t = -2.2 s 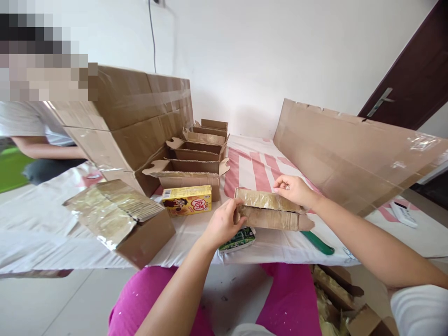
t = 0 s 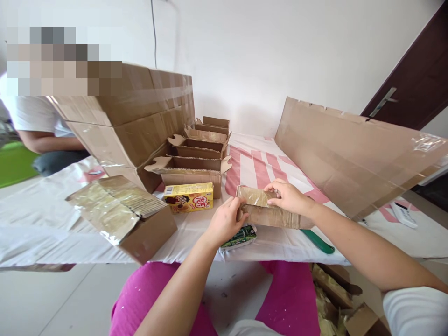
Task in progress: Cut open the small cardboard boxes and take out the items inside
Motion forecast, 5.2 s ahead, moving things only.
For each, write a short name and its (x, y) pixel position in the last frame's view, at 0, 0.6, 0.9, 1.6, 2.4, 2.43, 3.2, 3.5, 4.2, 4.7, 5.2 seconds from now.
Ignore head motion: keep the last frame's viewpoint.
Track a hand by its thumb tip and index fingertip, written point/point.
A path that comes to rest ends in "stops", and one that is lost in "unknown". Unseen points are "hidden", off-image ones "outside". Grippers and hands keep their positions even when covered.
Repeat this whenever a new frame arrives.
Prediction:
small cardboard box with tabbed flaps: (270, 208) (268, 205) (268, 206) (266, 205) (267, 205) (267, 205) (263, 203) (264, 203) (262, 201) (250, 205) (245, 206)
left hand: (244, 214)/(246, 204) (242, 211)/(243, 202) (242, 211)/(243, 202) (242, 211)/(242, 202) (244, 212)/(244, 203) (244, 212)/(244, 203) (240, 211)/(241, 202) (240, 211)/(241, 202) (240, 208)/(241, 196) (269, 209)/(266, 217) (266, 215)/(258, 224)
right hand: (269, 202)/(265, 193) (285, 182)/(280, 181) (287, 193)/(287, 193) (285, 201)/(282, 205) (281, 202)/(283, 206) (281, 203)/(283, 206) (284, 193)/(279, 197) (280, 199)/(277, 203) (280, 194)/(277, 197) (271, 200)/(270, 196) (263, 213)/(262, 218)

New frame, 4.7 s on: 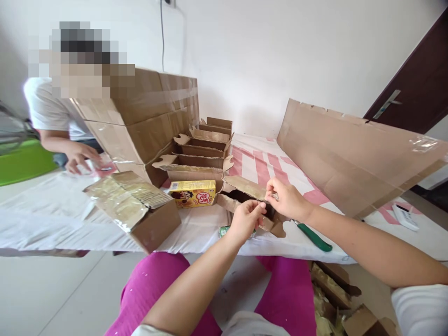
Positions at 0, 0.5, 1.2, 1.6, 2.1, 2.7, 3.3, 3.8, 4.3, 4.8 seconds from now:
left hand: (267, 204)/(265, 212) (265, 211)/(257, 219) (264, 211)/(260, 220) (266, 214)/(261, 222) (268, 216)/(264, 227) (264, 217)/(260, 222) (264, 214)/(259, 217) stops
right hand: (270, 196)/(269, 192) (262, 209)/(261, 212) (265, 209)/(265, 212) (268, 209)/(267, 211) (271, 210)/(270, 212) (293, 184)/(288, 177) (270, 212)/(263, 210) (266, 210)/(256, 210) (272, 210)/(268, 216) (262, 213)/(262, 216)

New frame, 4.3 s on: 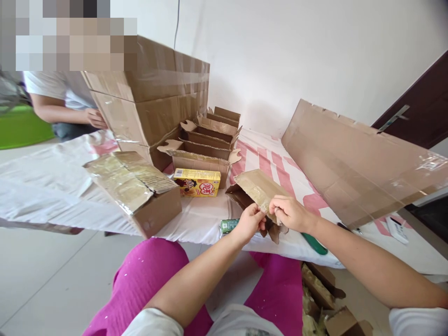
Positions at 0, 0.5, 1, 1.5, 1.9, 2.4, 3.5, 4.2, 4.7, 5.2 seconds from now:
right hand: (278, 209)/(273, 215) (268, 211)/(266, 214) (281, 207)/(274, 213) (277, 205)/(270, 207) (287, 206)/(281, 211) (288, 212)/(288, 219) (266, 208)/(266, 211) (267, 207)/(266, 210) (266, 203)/(266, 207) (265, 200)/(264, 204)

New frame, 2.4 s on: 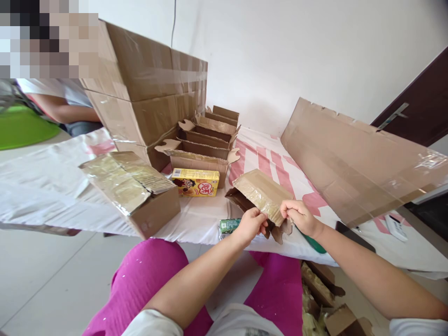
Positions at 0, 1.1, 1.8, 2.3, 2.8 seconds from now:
right hand: (287, 211)/(287, 218) (265, 208)/(265, 210) (266, 207)/(265, 210) (265, 203)/(265, 207) (264, 200)/(263, 203)

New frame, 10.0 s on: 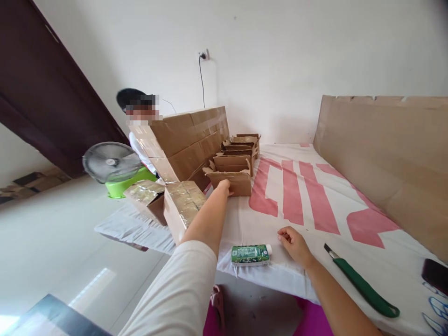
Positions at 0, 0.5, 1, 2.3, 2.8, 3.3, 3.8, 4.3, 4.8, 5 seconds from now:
taped cardboard box with red snack packet: (184, 207) (184, 207) (184, 207) (184, 207) (184, 207) (218, 204) (269, 218) (272, 230) (276, 239) (276, 239)
green and white carton: (251, 254) (251, 254) (251, 254) (280, 187) (257, 185) (236, 183) stops
green utility knife: (362, 283) (362, 283) (362, 283) (362, 283) (362, 283) (362, 283) (362, 283) (362, 283) (362, 275) (352, 232)
right hand: (280, 235)/(279, 235) (279, 236)/(277, 237) (281, 236)/(279, 237) (284, 196)/(283, 187) unknown

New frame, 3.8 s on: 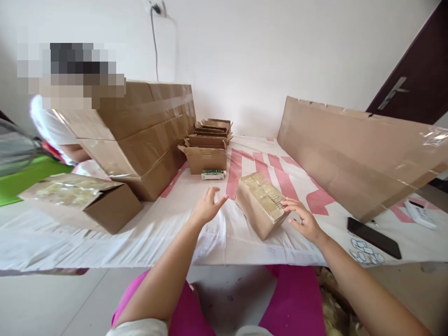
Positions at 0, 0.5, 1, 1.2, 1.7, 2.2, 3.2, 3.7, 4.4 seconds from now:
taped cardboard box with red snack packet: (261, 203) (266, 213) (270, 221) (270, 221) (269, 224) (270, 222) (268, 218) (270, 219) (277, 222)
green utility knife: (313, 236) (313, 236) (319, 237) (317, 207) (260, 200) (302, 218) (322, 250) stops
left hand: (230, 199)/(227, 193) (245, 205)/(244, 189) (249, 220)/(250, 206) (247, 221)/(248, 208) (247, 222)/(247, 211) (248, 220)/(247, 211) (242, 205)/(248, 197) (259, 221)/(255, 220) (241, 192)/(246, 189)
right hand: (288, 218)/(284, 213) (300, 213)/(294, 204) (316, 237)/(314, 228) (314, 213)/(316, 202) (269, 201)/(262, 196) (309, 218)/(299, 217) (318, 219)/(313, 215) (287, 247)/(283, 230) (299, 225)/(287, 217)

